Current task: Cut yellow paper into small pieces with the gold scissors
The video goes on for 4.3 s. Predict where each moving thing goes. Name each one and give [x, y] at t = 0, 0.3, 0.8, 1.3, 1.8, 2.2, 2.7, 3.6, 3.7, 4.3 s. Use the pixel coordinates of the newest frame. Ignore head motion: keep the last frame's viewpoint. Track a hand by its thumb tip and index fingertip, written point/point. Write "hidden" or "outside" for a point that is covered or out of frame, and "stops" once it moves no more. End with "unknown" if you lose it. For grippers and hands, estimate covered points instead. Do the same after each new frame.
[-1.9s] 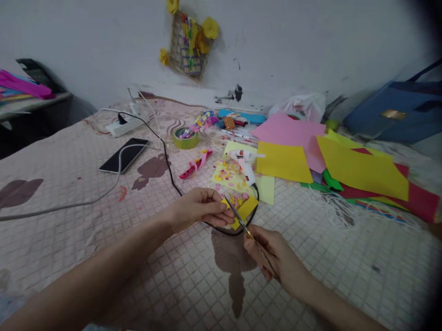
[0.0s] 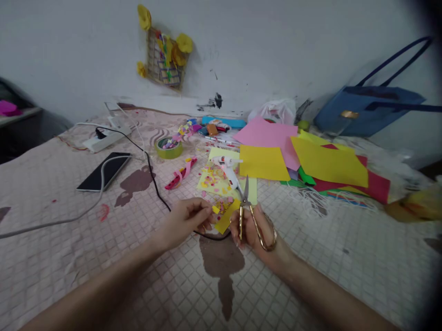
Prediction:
gold scissors: [247, 208] [250, 203] [246, 213] [251, 210] [246, 205] [248, 206] [250, 206] [252, 197] [251, 197] [251, 200]
small yellow paper piece: [215, 210] [208, 201] [224, 228] [228, 225] [227, 218] [230, 221] [229, 223] [230, 213] stops
left hand: [216, 210]/[214, 219] [210, 203]/[208, 212] [221, 228]/[223, 239] [205, 208]/[210, 207] [220, 217]/[223, 214] [228, 219]/[225, 225] [229, 224]/[226, 230] [232, 206]/[226, 214] [233, 211]/[228, 217] [232, 212]/[225, 219]
right hand: [255, 204]/[237, 223] [243, 209]/[244, 222] [228, 228]/[234, 226] [232, 223]/[238, 224] [233, 216]/[237, 215] [233, 224]/[237, 220] [234, 223]/[238, 219] [235, 209]/[239, 208] [234, 212]/[240, 210] [234, 213]/[239, 213]

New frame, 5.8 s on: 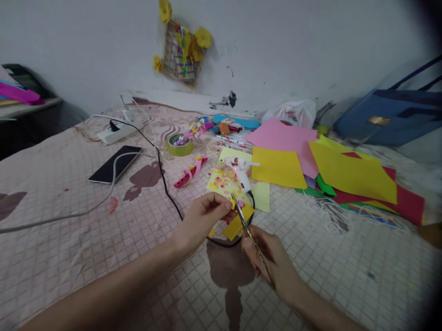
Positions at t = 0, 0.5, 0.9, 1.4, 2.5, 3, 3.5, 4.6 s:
gold scissors: [249, 234] [249, 233] [249, 234] [248, 233] [248, 234] [248, 233] [249, 234] [268, 215]
small yellow paper piece: [233, 204] [233, 204] [233, 204] [232, 204] [233, 205] [233, 205] [233, 205] [248, 232]
left hand: [234, 204]/[231, 208] [233, 204]/[231, 208] [233, 204]/[231, 208] [233, 205]/[230, 210] [234, 205]/[232, 209] [234, 205]/[231, 209] [234, 205]/[232, 209] [245, 229]/[247, 227]
right hand: [239, 240]/[247, 253] [241, 237]/[247, 253] [241, 239]/[244, 252] [240, 240]/[245, 254] [243, 239]/[249, 256] [241, 238]/[249, 255] [241, 239]/[249, 256] [251, 230]/[255, 228]

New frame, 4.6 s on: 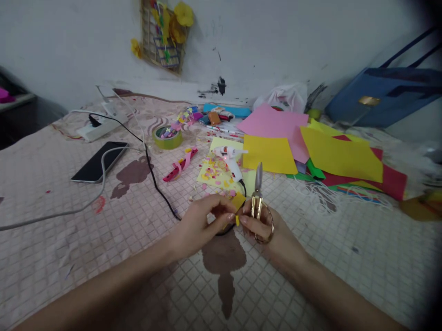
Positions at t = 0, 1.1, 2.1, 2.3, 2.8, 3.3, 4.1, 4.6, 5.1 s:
gold scissors: [257, 202] [256, 202] [239, 224] stops
small yellow paper piece: [238, 220] [234, 222] [220, 192] stops
left hand: [234, 217]/[237, 215] [238, 226]/[233, 230] [220, 195]/[219, 199] stops
right hand: [240, 217]/[245, 215] [238, 218]/[244, 215] [228, 233]/[234, 242] [230, 229]/[237, 241] [228, 230]/[237, 243] [229, 228]/[236, 242] [229, 227]/[236, 242] [230, 229]/[237, 243] [231, 228]/[239, 245]

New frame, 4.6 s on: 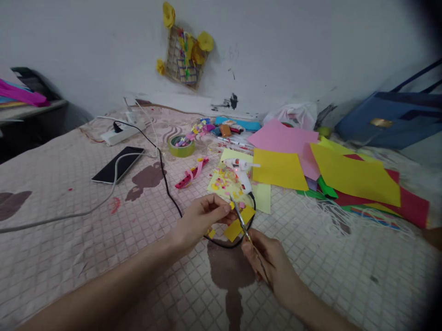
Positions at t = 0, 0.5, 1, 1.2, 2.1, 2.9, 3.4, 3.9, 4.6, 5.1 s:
gold scissors: [248, 236] [248, 237] [248, 237] [248, 237] [264, 218] [264, 217] [253, 239] stops
small yellow paper piece: [231, 205] [232, 204] [235, 206] [235, 206] [244, 239] [239, 223] [230, 206] stops
left hand: [233, 207]/[229, 211] [233, 207]/[231, 211] [235, 208]/[234, 214] [235, 208]/[234, 214] [245, 241]/[242, 245] [245, 227]/[238, 229] [232, 207]/[227, 212] stops
right hand: [241, 242]/[247, 257] [243, 240]/[250, 260] [242, 240]/[251, 259] [242, 239]/[250, 258] [248, 234]/[254, 232] [249, 231]/[256, 236] [244, 245]/[253, 257] stops

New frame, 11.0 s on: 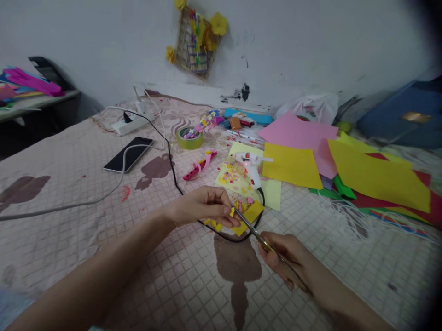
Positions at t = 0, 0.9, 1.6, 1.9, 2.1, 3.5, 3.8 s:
gold scissors: [263, 243] [265, 234] [277, 212] [276, 212] [276, 212] [256, 234] [256, 234]
small yellow paper piece: [232, 211] [233, 210] [253, 222] [253, 223] [252, 224] [238, 199] [238, 200]
left hand: [235, 214]/[230, 213] [236, 213]/[231, 212] [252, 222]/[251, 226] [252, 225]/[250, 230] [253, 227]/[250, 231] [240, 199]/[237, 204] [239, 198]/[237, 203]
right hand: [263, 251]/[273, 266] [263, 241]/[269, 257] [255, 228]/[263, 225] [256, 227]/[263, 224] [257, 228]/[263, 225] [246, 242]/[253, 253] [247, 241]/[253, 253]

